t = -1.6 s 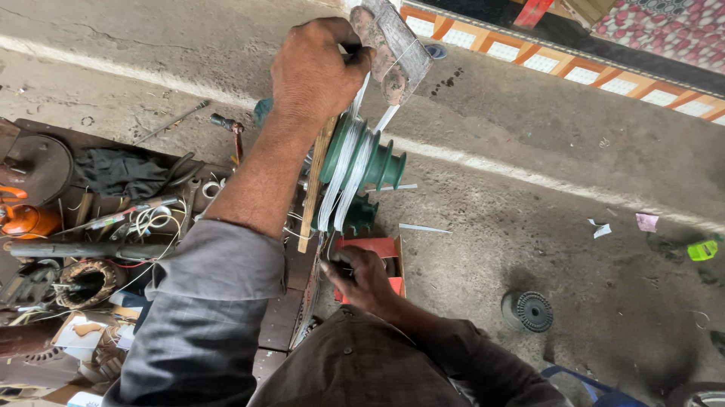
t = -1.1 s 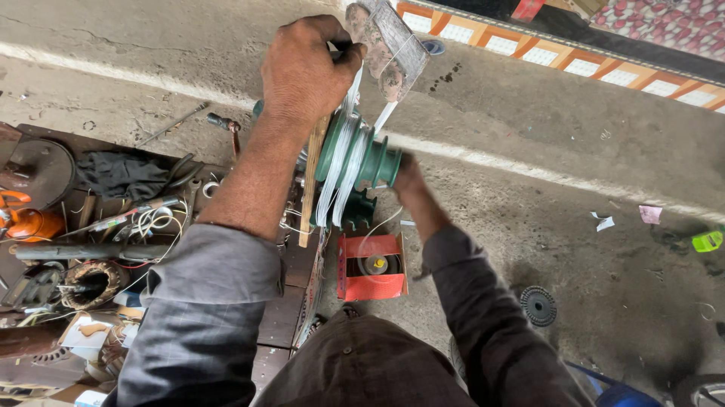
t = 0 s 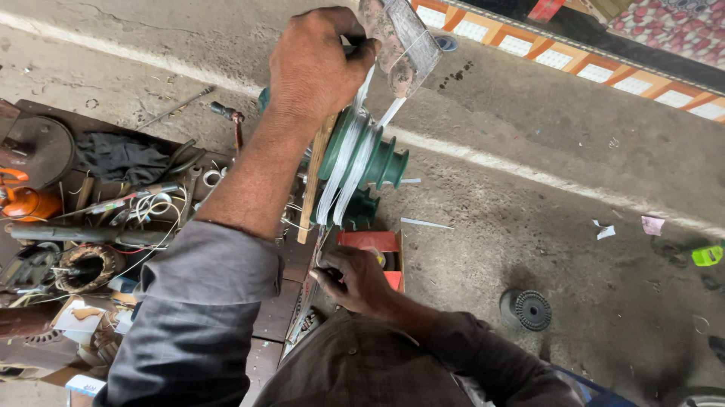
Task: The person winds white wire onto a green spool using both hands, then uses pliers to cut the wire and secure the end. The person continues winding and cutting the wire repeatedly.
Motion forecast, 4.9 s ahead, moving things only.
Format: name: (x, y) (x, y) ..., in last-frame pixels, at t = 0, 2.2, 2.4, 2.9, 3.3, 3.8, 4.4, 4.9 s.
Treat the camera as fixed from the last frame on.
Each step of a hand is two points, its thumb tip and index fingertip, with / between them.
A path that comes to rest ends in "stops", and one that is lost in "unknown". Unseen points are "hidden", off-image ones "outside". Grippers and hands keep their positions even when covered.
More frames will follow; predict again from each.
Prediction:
right hand: (317, 273)/(328, 272) (468, 8)/(496, 2) (407, 102)/(432, 109) (340, 271)/(346, 266) (401, 136)/(400, 139) (375, 184)/(388, 180) (361, 252)/(365, 244) (344, 258)/(351, 258)

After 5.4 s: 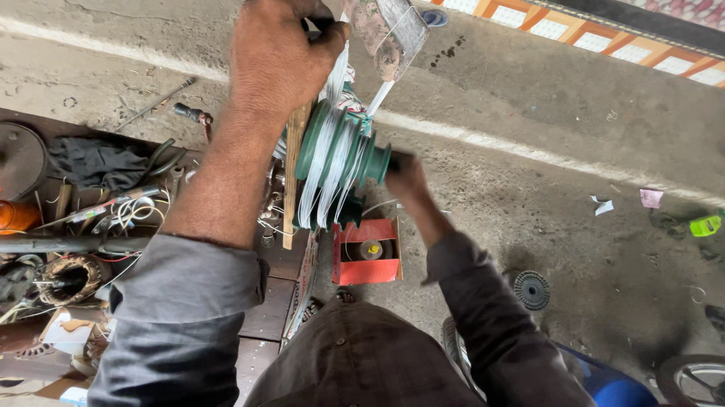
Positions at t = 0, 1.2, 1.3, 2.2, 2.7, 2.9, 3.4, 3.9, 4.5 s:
right hand: (366, 165)/(370, 167) (381, 115)/(403, 113) (379, 125)/(394, 129) (377, 126)/(417, 117) (363, 243)/(366, 235) (384, 164)/(383, 153) (355, 185)/(352, 184) (338, 262)/(342, 258) (355, 205)/(356, 206)

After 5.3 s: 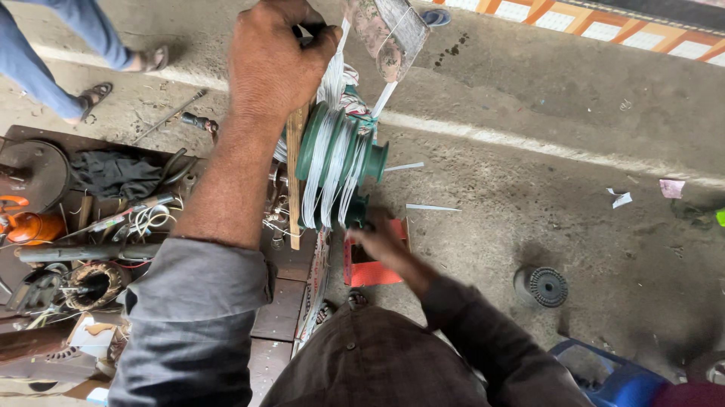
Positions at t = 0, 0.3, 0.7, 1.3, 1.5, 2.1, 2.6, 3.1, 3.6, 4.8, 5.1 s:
right hand: (341, 223)/(349, 229) (353, 217)/(370, 207) (343, 220)/(351, 226) (370, 159)/(372, 157) (335, 247)/(343, 252) (351, 207)/(354, 201) (375, 110)/(389, 113) (360, 228)/(360, 225) (337, 250)/(342, 253) (366, 160)/(375, 155) (333, 278)/(342, 273)

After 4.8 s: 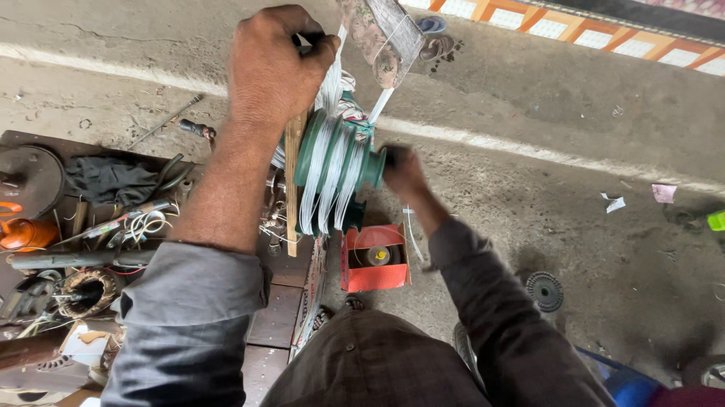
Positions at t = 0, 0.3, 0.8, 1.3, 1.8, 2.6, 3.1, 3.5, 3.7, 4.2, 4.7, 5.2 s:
right hand: (363, 166)/(372, 161) (330, 284)/(339, 280) (342, 230)/(346, 234) (376, 138)/(378, 143) (364, 175)/(378, 164) (371, 133)/(392, 125) (332, 274)/(338, 272) (356, 193)/(367, 193) (329, 259)/(342, 264) (366, 155)/(370, 160) (377, 155)/(390, 149) (328, 281)/(339, 277)

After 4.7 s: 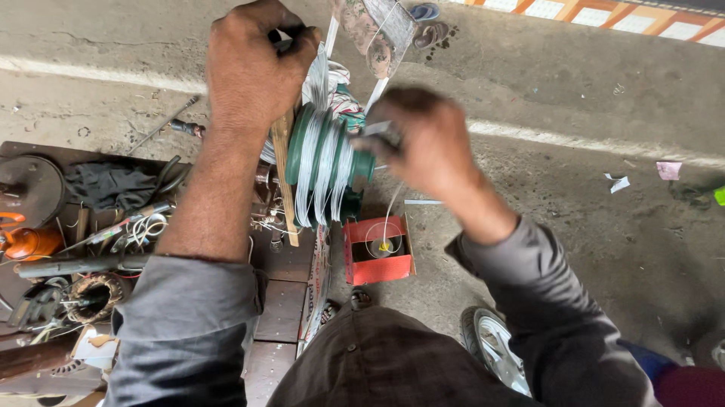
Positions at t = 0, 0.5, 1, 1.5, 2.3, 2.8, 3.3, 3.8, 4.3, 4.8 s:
right hand: (371, 145)/(383, 138) (329, 274)/(340, 270) (354, 193)/(360, 193) (367, 108)/(384, 108) (367, 143)/(372, 148) (366, 130)/(387, 118) (335, 270)/(346, 266) (352, 198)/(356, 200) (361, 117)/(377, 118) (357, 219)/(359, 208)

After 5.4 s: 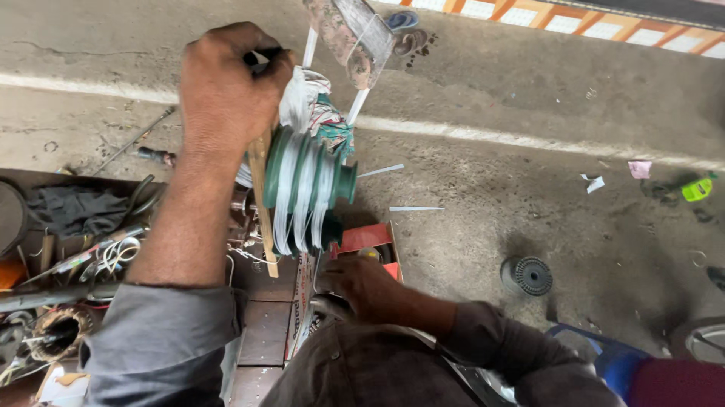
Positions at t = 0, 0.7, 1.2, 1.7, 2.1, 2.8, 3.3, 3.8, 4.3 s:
right hand: (326, 298)/(331, 288) (322, 299)/(334, 295) (339, 204)/(335, 203) (345, 135)/(363, 134) (323, 310)/(331, 306) (320, 298)/(332, 291) (325, 262)/(329, 260) (347, 169)/(355, 170) (351, 155)/(369, 144)

